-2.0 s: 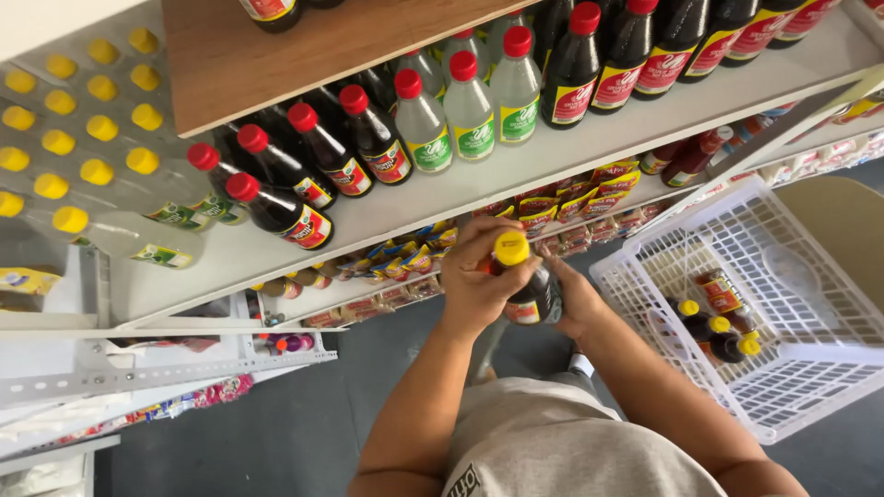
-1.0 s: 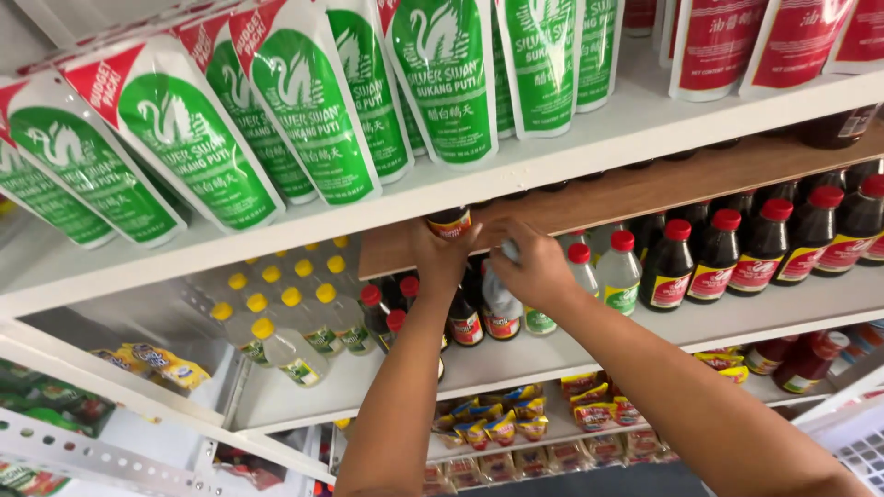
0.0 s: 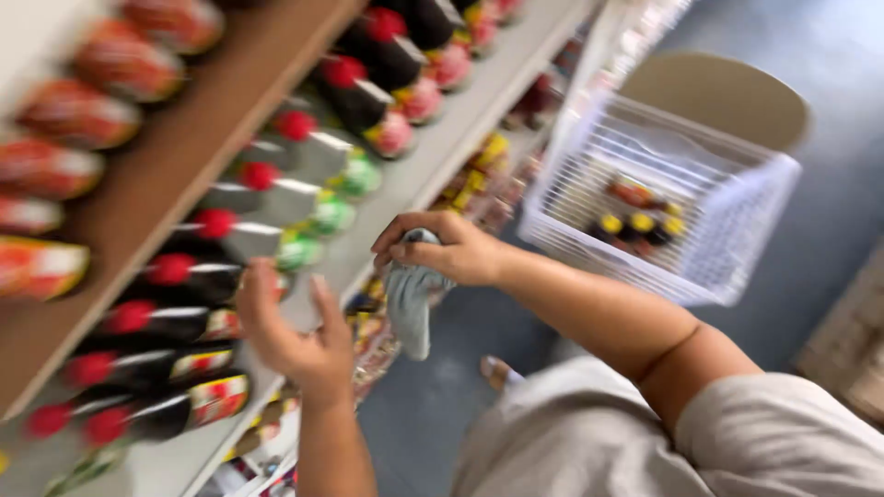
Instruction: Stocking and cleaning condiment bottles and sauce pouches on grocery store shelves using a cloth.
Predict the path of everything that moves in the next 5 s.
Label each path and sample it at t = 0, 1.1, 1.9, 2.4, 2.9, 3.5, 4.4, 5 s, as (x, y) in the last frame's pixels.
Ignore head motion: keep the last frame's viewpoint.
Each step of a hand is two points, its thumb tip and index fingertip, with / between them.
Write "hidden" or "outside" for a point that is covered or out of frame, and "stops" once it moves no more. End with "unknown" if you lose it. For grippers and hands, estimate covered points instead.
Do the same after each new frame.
yellow-capped soy sauce bottle: (35, 269) (35, 269) (35, 269) (35, 269) (35, 269) (47, 472) outside outside
yellow-capped soy sauce bottle: (663, 231) (692, 154) (530, 192) (481, 267) outside (27, 461) outside outside
gray cleaning cloth: (412, 293) (703, 155) (509, 170) (411, 253) (293, 353) (58, 364) (76, 371) (141, 449)
left hand: (320, 268)/(262, 261) (613, 217)/(608, 194) (570, 212)/(535, 209) (536, 249)/(484, 256) (329, 403)/(251, 463) (73, 468)/outside (30, 489)/outside (57, 437)/outside
right hand: (396, 255)/(379, 255) (693, 165)/(698, 148) (540, 212)/(510, 169) (512, 234)/(492, 238) (343, 405)/(258, 358) (50, 447)/(12, 357) (50, 392)/(40, 377) (192, 440)/(193, 430)

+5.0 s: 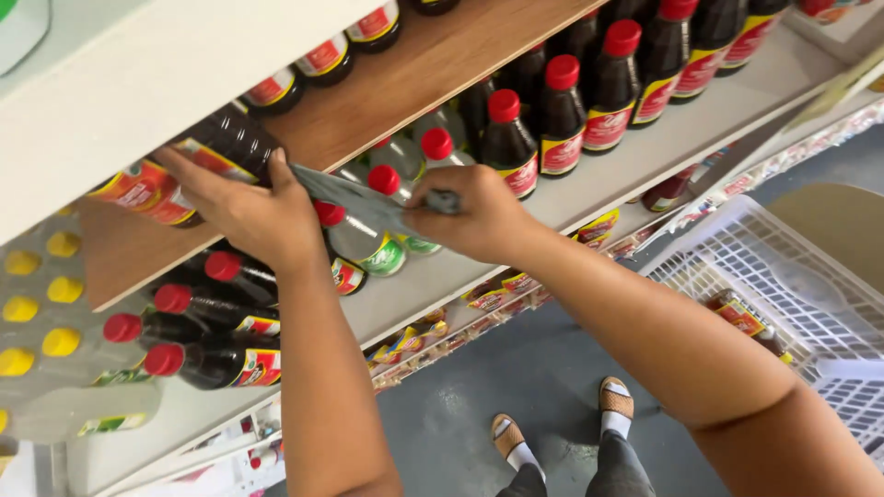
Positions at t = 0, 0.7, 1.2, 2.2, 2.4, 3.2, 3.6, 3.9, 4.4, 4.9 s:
yellow-capped soy sauce bottle: (221, 149) (264, 134) hidden hidden hidden (130, 168) stops
yellow-capped soy sauce bottle: hidden hidden hidden (709, 331) (716, 332) (474, 303) (362, 213) (302, 63) (301, 70) (319, 30)
gray cleaning cloth: (373, 203) (676, 318) (709, 337) (781, 309) (802, 273) (508, 296) (435, 246) (343, 155) (366, 112) (517, 222)
left hand: (278, 164)/(158, 151) (290, 109)/(217, 137) (499, 220)/(492, 204) (706, 381)/(712, 305) (755, 383)/(719, 315) (534, 337)/(478, 311) (390, 227)/(311, 232) (323, 142)/(229, 106) (359, 167)/(300, 133) (382, 176)/(330, 127)
right hand: (415, 222)/(416, 215) (696, 294)/(682, 293) (742, 338)/(739, 337) (784, 325)/(781, 303) (802, 286)/(816, 272) (499, 284)/(489, 294) (398, 261)/(365, 167) (292, 119)/(289, 55) (291, 88)/(295, 42) (311, 70)/(342, 7)

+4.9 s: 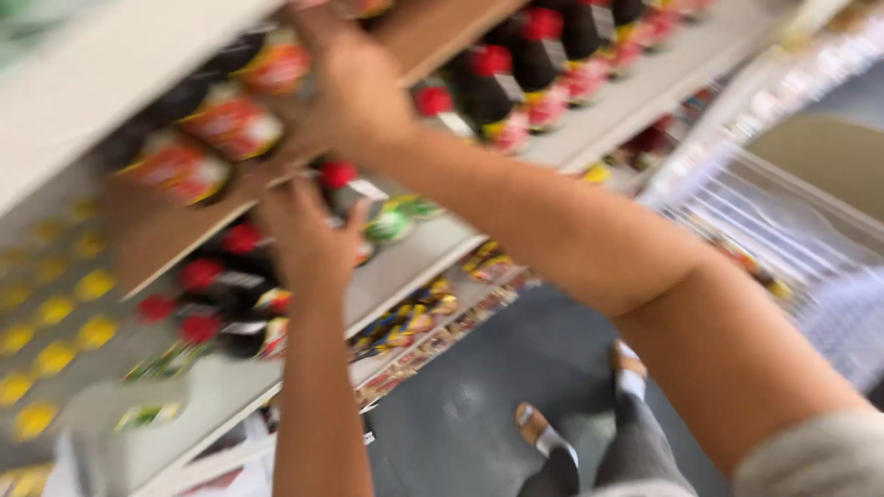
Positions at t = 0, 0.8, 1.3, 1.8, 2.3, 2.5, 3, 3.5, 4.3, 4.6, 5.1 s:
yellow-capped soy sauce bottle: (272, 66) hidden hidden (129, 205) stops
yellow-capped soy sauce bottle: hidden hidden (722, 298) (636, 310) (550, 419) (461, 424) (354, 388) (222, 201) (214, 190) (116, 230) (116, 230)
yellow-capped soy sauce bottle: (746, 265) (746, 265) (746, 265) (746, 265) (746, 265) (746, 265) (746, 265) (746, 265) (746, 265) (746, 265) (717, 292)
gray cleaning cloth: (512, 226) (685, 310) (726, 293) (685, 331) (584, 346) (535, 387) (478, 374) (299, 221) (259, 174) (454, 280) (726, 318)
left hand: (364, 206)/(301, 165) (666, 385)/(672, 354) (665, 356)/(653, 309) (675, 361)/(615, 308) (619, 468)/(578, 410) (555, 437)/(483, 399) (439, 383)/(361, 366) (295, 229)/(191, 207) (308, 236)/(249, 211) (455, 309)/(424, 254) (601, 395)/(605, 370)
right hand: (270, 111)/(292, 40) (666, 325)/(673, 298) (720, 300)/(725, 282) (672, 349)/(705, 279) (566, 325)/(490, 329) (498, 398)/(485, 354) (463, 389)/(457, 346) (223, 227)/(253, 139) (211, 187)/(245, 120) (488, 243)/(451, 210) (714, 317)/(728, 312)

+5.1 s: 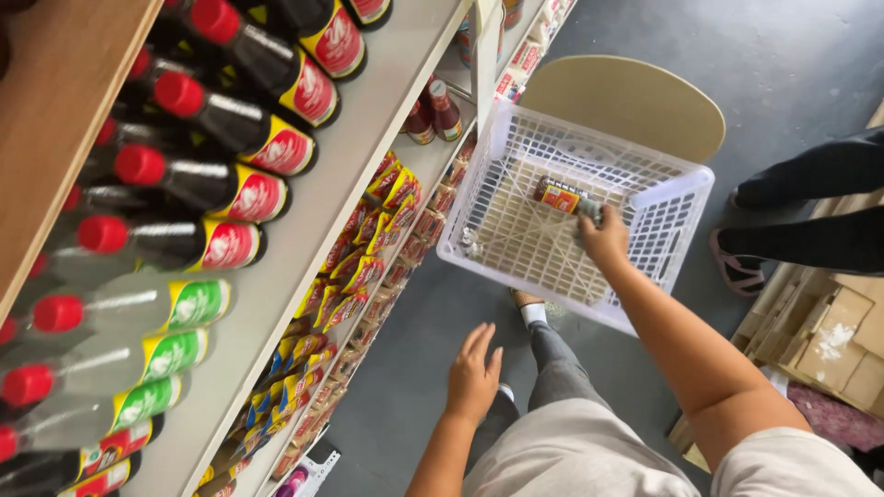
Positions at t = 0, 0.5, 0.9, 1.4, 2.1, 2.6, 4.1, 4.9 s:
yellow-capped soy sauce bottle: (564, 197) (534, 200) (531, 258) (437, 410) outside outside outside outside
gray cleaning cloth: (590, 214) (561, 226) (583, 287) (468, 335) (457, 400) (451, 431) (10, 315) (401, 192)
left hand: (498, 353)/(492, 328) (486, 385)/(474, 360) (503, 353)/(496, 323) (489, 421)/(442, 375) outside/(334, 484) outside outside outside
right hand: (578, 219)/(590, 207) (559, 229)/(569, 215) (564, 264)/(578, 268) (477, 359)/(431, 301) (288, 494)/(269, 450) (404, 387)/(391, 378) outside (381, 215)/(376, 189)

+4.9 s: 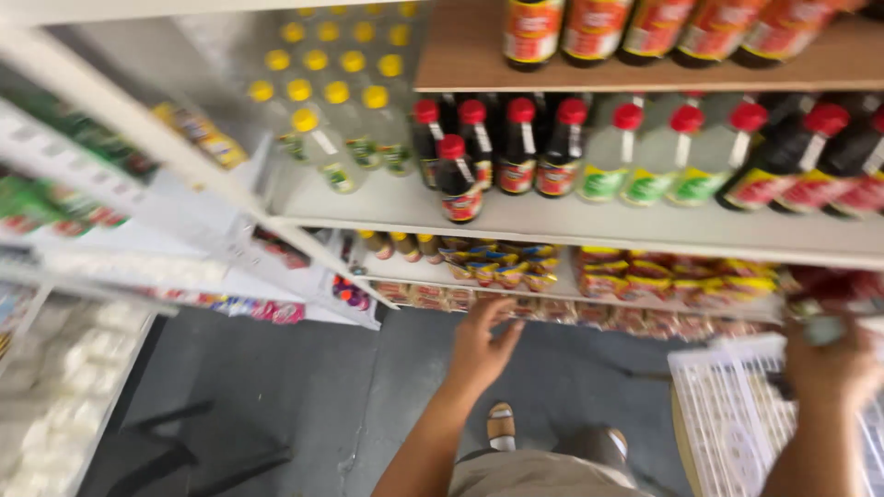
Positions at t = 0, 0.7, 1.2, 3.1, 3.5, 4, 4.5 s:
gray cleaning cloth: (822, 331) (716, 406) outside (631, 479) outside (473, 448) (295, 384)
white plastic basket: (753, 421) (753, 421) (869, 414) (482, 421) (464, 425) (294, 390) (79, 346)
black plastic chair: (186, 453) (186, 453) hidden (65, 430) (205, 370) (216, 374) (272, 318)
left hand: (518, 323)/(509, 299) (522, 409)/(519, 384) (395, 483)/(389, 463) (64, 491)/(66, 462) (266, 332)/(262, 332) (262, 341)/(262, 330) (88, 487)/(94, 483)
right hand: (784, 311)/(816, 307) (704, 404)/(722, 408) outside (613, 479)/(627, 474) outside/(608, 496) unknown

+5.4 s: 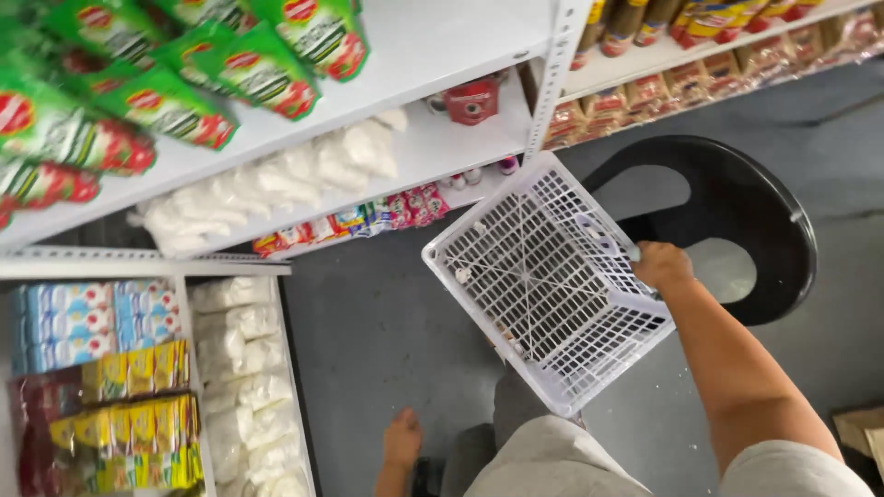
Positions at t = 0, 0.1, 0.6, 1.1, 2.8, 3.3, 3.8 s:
gray cleaning cloth: (634, 254) (636, 254) (658, 269) (584, 64) (564, 273) outside outside
white plastic basket: (550, 283) (548, 277) (566, 300) (550, 274) stops
bunch of yellow Cheez Whiz pouches: outside outside outside outside (537, 309) (541, 296) (541, 296)
left hand: (418, 418)/(411, 406) (412, 390)/(405, 377) (373, 322)/(372, 308) (371, 193)/(379, 171) (495, 260)/(509, 260) (398, 243)/(406, 229) (380, 287)/(382, 277)
right hand: (634, 263)/(642, 250) (636, 266)/(642, 252) (658, 278)/(667, 264) (582, 73)/outside (562, 245)/(587, 250) outside outside

